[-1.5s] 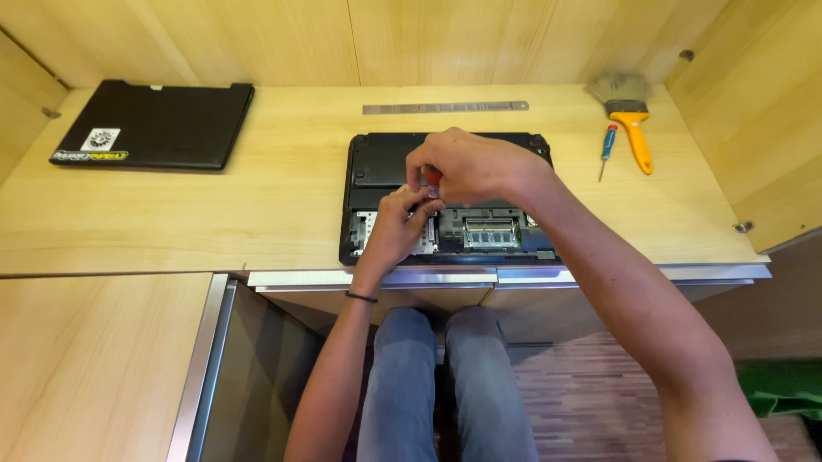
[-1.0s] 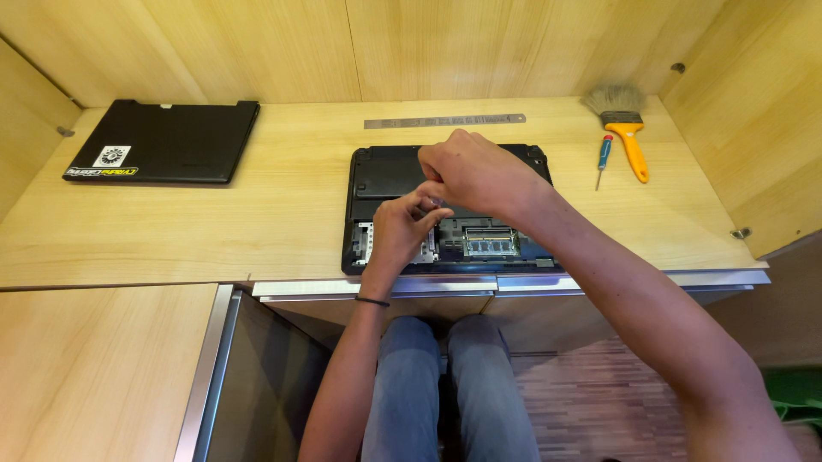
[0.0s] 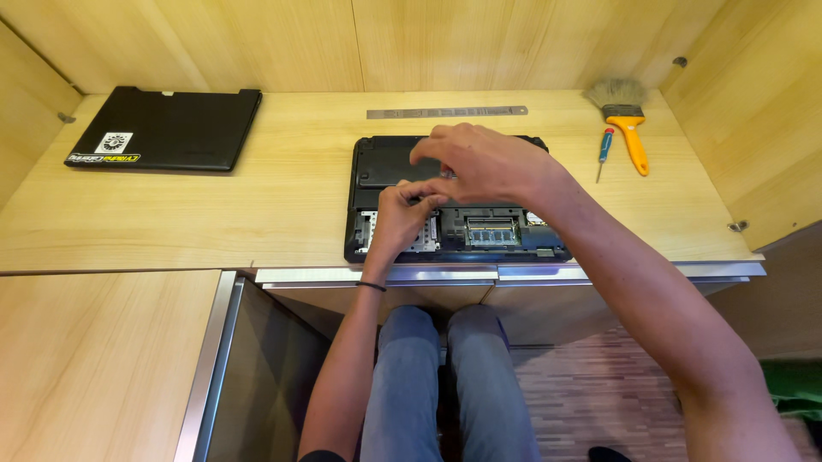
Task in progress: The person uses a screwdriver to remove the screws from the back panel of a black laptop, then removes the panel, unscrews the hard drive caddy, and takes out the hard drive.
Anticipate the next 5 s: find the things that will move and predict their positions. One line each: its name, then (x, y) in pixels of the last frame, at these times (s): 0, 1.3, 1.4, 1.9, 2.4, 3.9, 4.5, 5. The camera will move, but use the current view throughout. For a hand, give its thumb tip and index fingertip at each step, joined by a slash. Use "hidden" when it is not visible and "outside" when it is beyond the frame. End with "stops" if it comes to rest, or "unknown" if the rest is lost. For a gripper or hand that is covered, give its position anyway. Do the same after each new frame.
red-handled screwdriver: (444, 173) (443, 173) (442, 168) (456, 145) (468, 143) (445, 193) (440, 195) (446, 210)
left hand: (445, 201)/(445, 197) (449, 201)/(439, 199) (444, 198)/(440, 192) (434, 198)/(439, 174) (416, 183)/(421, 157) (448, 233)/(445, 231) (446, 233)/(445, 234) (455, 234)/(457, 240)
right hand: (429, 180)/(416, 166) (428, 175)/(438, 160) (437, 170)/(431, 152) (455, 129)/(457, 116) (469, 123)/(474, 118) (437, 193)/(438, 187) (425, 200)/(433, 183) (439, 207)/(458, 212)

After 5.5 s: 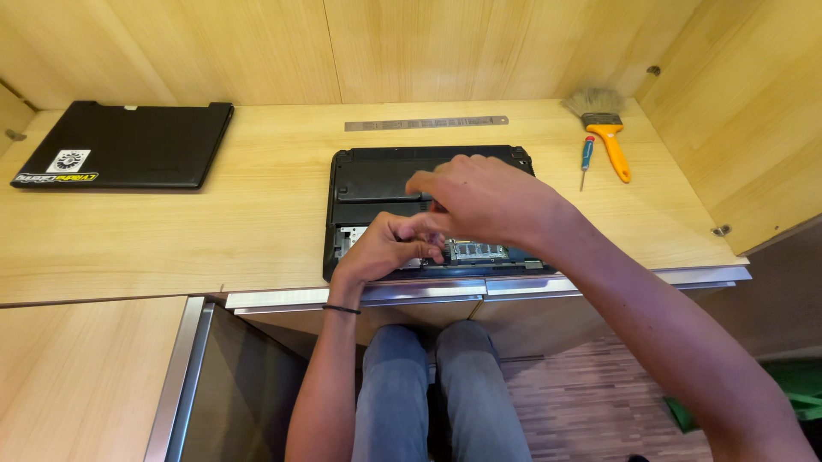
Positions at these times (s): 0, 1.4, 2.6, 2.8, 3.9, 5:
red-handled screwdriver: (433, 218) (426, 223) (427, 223) (427, 219) (407, 182) (359, 188)
left hand: (444, 258)/(449, 246) (445, 258)/(438, 244) (440, 247)/(436, 238) (436, 248)/(440, 244) (357, 219)/(357, 212) (356, 215)/(363, 206)
right hand: (416, 220)/(420, 199) (433, 232)/(424, 223) (433, 230)/(418, 214) (435, 221)/(414, 209) (417, 168)/(412, 164) (354, 177)/(352, 173)

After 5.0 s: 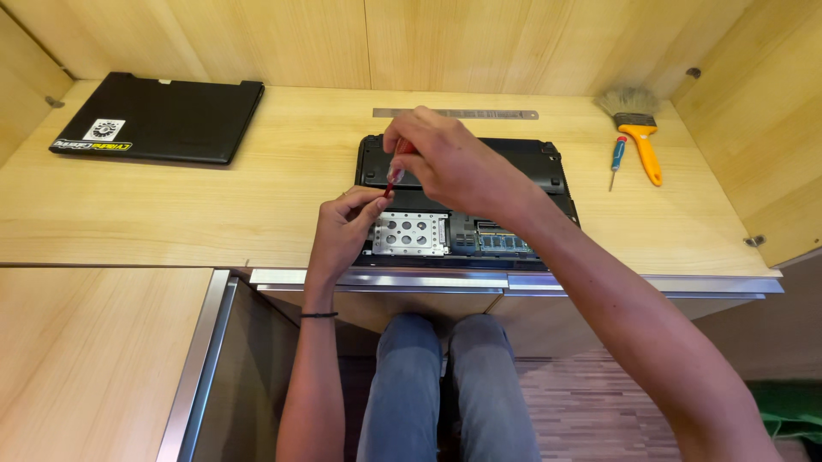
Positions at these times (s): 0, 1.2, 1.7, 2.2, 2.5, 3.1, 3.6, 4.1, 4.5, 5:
red-handled screwdriver: (396, 171) (364, 207) (370, 223) (372, 224) (372, 224) (357, 221) (344, 219) (351, 209) (357, 201) (360, 198)
left hand: (386, 199)/(393, 191) (371, 240)/(373, 241) (371, 241)/(375, 244) (364, 235)/(376, 233) (379, 236)/(366, 236) (363, 234)/(358, 238) (360, 237)/(362, 242) (370, 234)/(364, 229) (364, 236)/(362, 232) (358, 235)/(362, 227)
right hand: (391, 160)/(389, 155) (361, 203)/(348, 187) (351, 215)/(372, 200) (359, 235)/(353, 229) (342, 216)/(359, 194) (320, 210)/(342, 180) (354, 235)/(322, 219) (364, 190)/(312, 181) (346, 206)/(311, 155) (367, 193)/(345, 181)

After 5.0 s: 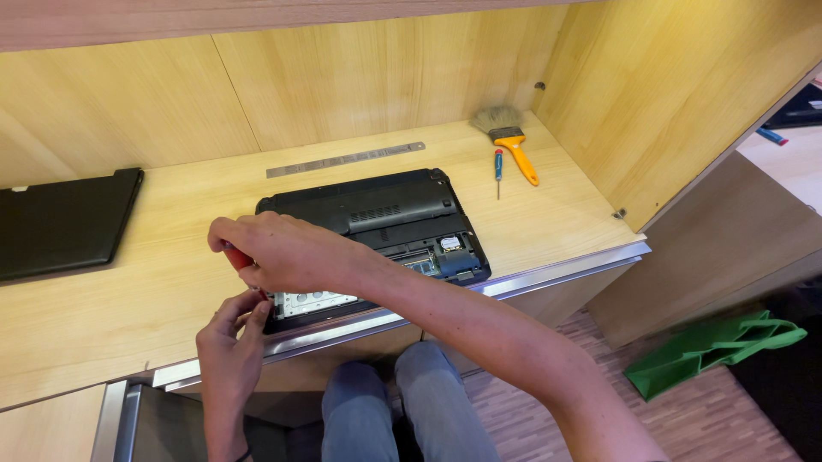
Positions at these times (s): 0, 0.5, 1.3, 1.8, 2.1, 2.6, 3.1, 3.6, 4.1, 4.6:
red-handled screwdriver: (247, 271) (246, 271) (250, 269) (266, 249) (294, 233) (333, 226) (399, 217) stops
left hand: (262, 304)/(267, 295) (269, 302)/(267, 299) (272, 298)/(266, 285) (273, 303)/(272, 296) (253, 290)/(265, 275) (293, 277)/(303, 255) (335, 289)/(254, 291) (332, 283)/(256, 286) (315, 285)/(262, 270) (311, 283)/(255, 270)
right hand: (254, 264)/(226, 258) (245, 266)/(223, 255) (244, 281)/(214, 243) (256, 244)/(234, 206) (290, 228)/(274, 195) (332, 213)/(335, 188) (408, 200)/(414, 190) (415, 205)/(424, 198) stops

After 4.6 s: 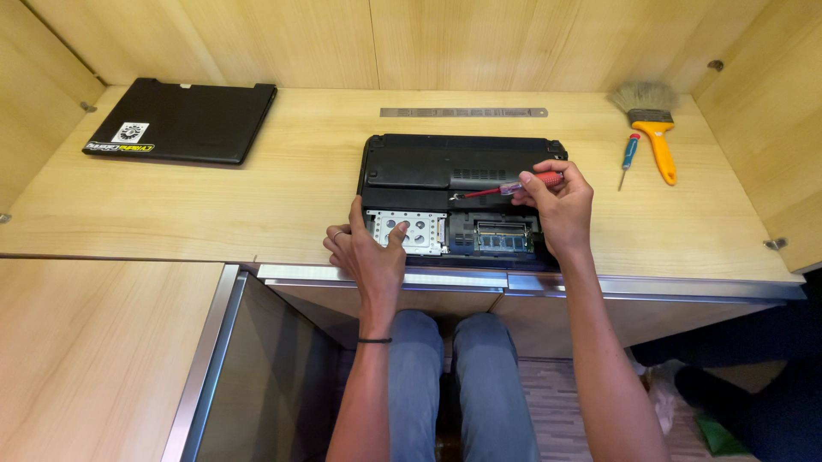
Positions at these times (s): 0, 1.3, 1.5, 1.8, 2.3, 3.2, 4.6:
left hand: (403, 227)/(357, 201) (446, 246)/(396, 203) (444, 250)/(400, 209) (441, 253)/(402, 206) (374, 239)/(359, 220) (368, 228)/(363, 234) (373, 207)/(371, 218)

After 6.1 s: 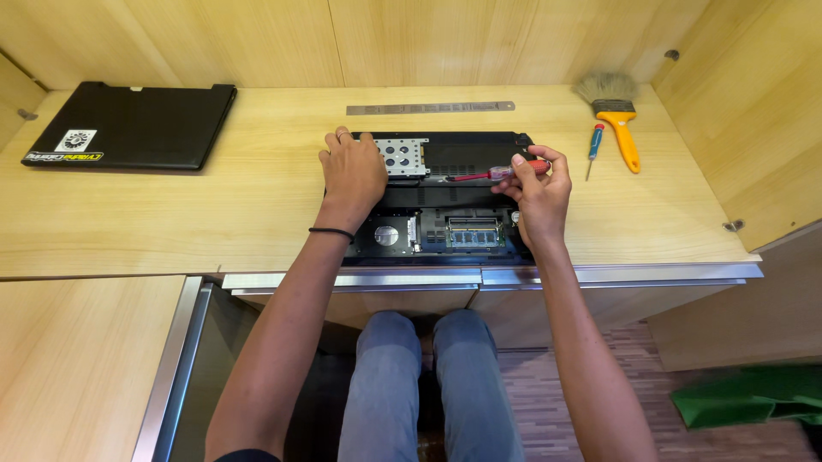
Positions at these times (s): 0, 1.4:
red-handled screwdriver: (500, 173) (510, 191)
cluster of tiny silver screws: (443, 180) (464, 229)
left hand: (376, 159)/(364, 147) (316, 224)/(319, 194)

